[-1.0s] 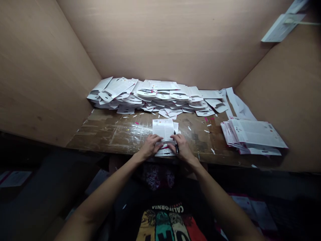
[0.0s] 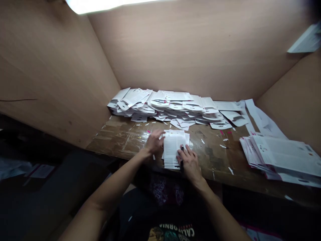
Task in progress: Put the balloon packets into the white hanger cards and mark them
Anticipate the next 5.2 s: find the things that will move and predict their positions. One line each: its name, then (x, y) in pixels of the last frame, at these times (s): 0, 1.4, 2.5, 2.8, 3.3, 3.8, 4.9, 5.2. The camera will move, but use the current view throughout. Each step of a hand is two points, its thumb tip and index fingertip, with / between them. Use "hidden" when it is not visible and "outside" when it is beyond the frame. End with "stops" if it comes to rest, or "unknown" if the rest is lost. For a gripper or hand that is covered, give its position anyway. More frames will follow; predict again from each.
black marker pen: (182, 159) (182, 159) (182, 159) (166, 162) stops
small stack of white hanger cards: (175, 149) (174, 150) (183, 147) stops
white hanger card: hidden (145, 145) (154, 153) (151, 152) stops
fanned bunch of white hanger cards: hidden (129, 135) (122, 132) stops
left hand: (163, 137)/(166, 134) (133, 147)/(134, 134) (152, 161)/(155, 150) (147, 151)/(151, 150) (159, 153)/(155, 153) (159, 154)/(155, 153) (160, 153)/(160, 153) (156, 154)/(157, 154)
right hand: (178, 156)/(176, 151) (178, 157)/(178, 152) (177, 155)/(177, 149) (165, 170)/(161, 165) stops

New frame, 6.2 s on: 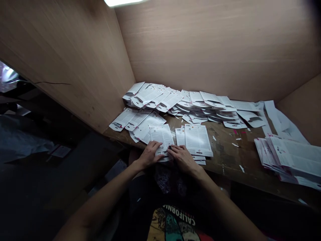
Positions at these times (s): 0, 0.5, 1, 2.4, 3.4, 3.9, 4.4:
black marker pen: (171, 149) (169, 149) (169, 143) hidden outside outside (227, 158)
small stack of white hanger cards: (196, 142) (196, 142) (196, 142) (194, 126) (269, 139) outside outside
white hanger card: (150, 127) (150, 127) (150, 127) (150, 127) (150, 127) (150, 127) (171, 146)
left hand: (164, 156)/(164, 144) (157, 181)/(153, 183) (159, 151)/(161, 149) (198, 132)/(187, 124) unknown
right hand: (172, 158)/(166, 151) (167, 160)/(165, 153) (167, 150)/(166, 150) unknown

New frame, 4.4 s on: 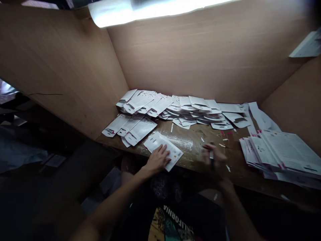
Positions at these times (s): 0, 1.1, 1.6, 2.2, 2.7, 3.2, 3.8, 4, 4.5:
black marker pen: (212, 159) (186, 150) (185, 150) (185, 151) (186, 162) (189, 161) (206, 151) (213, 153) (213, 153)
white hanger card: (164, 150) (176, 150) (177, 150) (177, 150) (180, 150) (178, 147) (190, 142) (190, 142) hidden
white hanger card: (141, 131) (141, 131) (141, 131) (141, 131) (141, 131) (142, 131) (176, 144) (179, 147) (185, 147)
left hand: (170, 160)/(170, 152) (177, 159)/(175, 158) (178, 159)/(175, 158) (158, 138)/(160, 138) (173, 168)/(171, 162) (150, 149)/(146, 137) (175, 160)/(183, 149) (180, 164)/(186, 156) (179, 153)/(179, 153)
right hand: (205, 152)/(206, 146) (183, 148)/(180, 143) (182, 147)/(181, 143) (182, 148)/(180, 143) (179, 168)/(179, 162) (187, 161)/(182, 156) (204, 151)/(199, 146) (188, 161)/(186, 154) (183, 163)/(186, 154)

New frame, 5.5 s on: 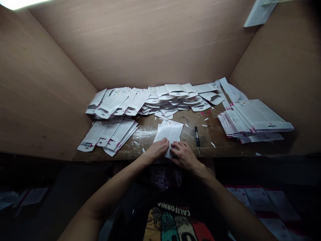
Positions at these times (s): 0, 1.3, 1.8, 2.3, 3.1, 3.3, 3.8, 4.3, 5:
white hanger card: (168, 138) (169, 139) (170, 140) (168, 140) (165, 144) (165, 144) hidden hidden hidden
white hanger card: hidden hidden hidden hidden (138, 145) (138, 143) (164, 142) (167, 141) (168, 141)
left hand: (166, 146)/(167, 147) (168, 148)/(168, 149) (163, 147)/(163, 145) (165, 150)/(164, 149) (140, 166)/(143, 156) (135, 158)/(142, 151) (169, 150)/(168, 150) (172, 150)/(170, 151) (169, 147)/(169, 149)
right hand: (171, 159)/(170, 152) (172, 159)/(169, 154) (173, 160)/(171, 157) (175, 151)/(176, 152) (168, 160)/(170, 158) (173, 160)/(174, 160) (177, 156)/(175, 151) (177, 158)/(177, 155) (176, 158)/(177, 156)

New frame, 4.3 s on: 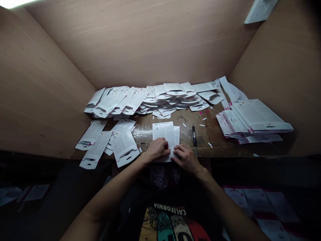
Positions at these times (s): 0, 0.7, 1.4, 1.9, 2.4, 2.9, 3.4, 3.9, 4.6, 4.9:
white hanger card: (124, 147) (124, 147) (124, 147) (124, 147) (124, 147) (124, 147) (122, 145) (163, 142) (163, 139) (163, 139)
left hand: (168, 150)/(166, 150) (165, 147)/(166, 148) (165, 147)/(166, 147) (169, 151)/(169, 151) (152, 141)/(154, 141) (164, 165)/(162, 157) (141, 160)/(138, 144) (165, 164)/(171, 149) (171, 148)/(170, 149) (171, 148)/(169, 148)
right hand: (173, 158)/(173, 155) (172, 157)/(173, 156) (173, 158)/(173, 155) (171, 162)/(172, 155) (172, 161)/(172, 155) (172, 162)/(173, 159) (173, 154)/(170, 152) (175, 150)/(172, 145) (175, 156)/(172, 147) (175, 156)/(172, 148)

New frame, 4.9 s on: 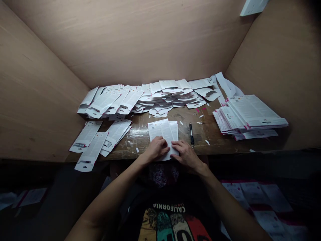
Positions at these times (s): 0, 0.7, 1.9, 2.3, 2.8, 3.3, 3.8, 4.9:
white hanger card: (160, 139) (160, 138) (162, 140) (165, 138) (166, 137) (166, 137) hidden hidden
white hanger card: (92, 151) (92, 151) (92, 151) (92, 151) (91, 155) (148, 135) (162, 137) (161, 137)
left hand: (168, 148)/(166, 147) (166, 146)/(166, 145) (136, 142)/(139, 138) (161, 154)/(159, 152) (114, 166)/(104, 146) (146, 151)/(152, 142) (162, 147)/(164, 147) (165, 146)/(164, 147)

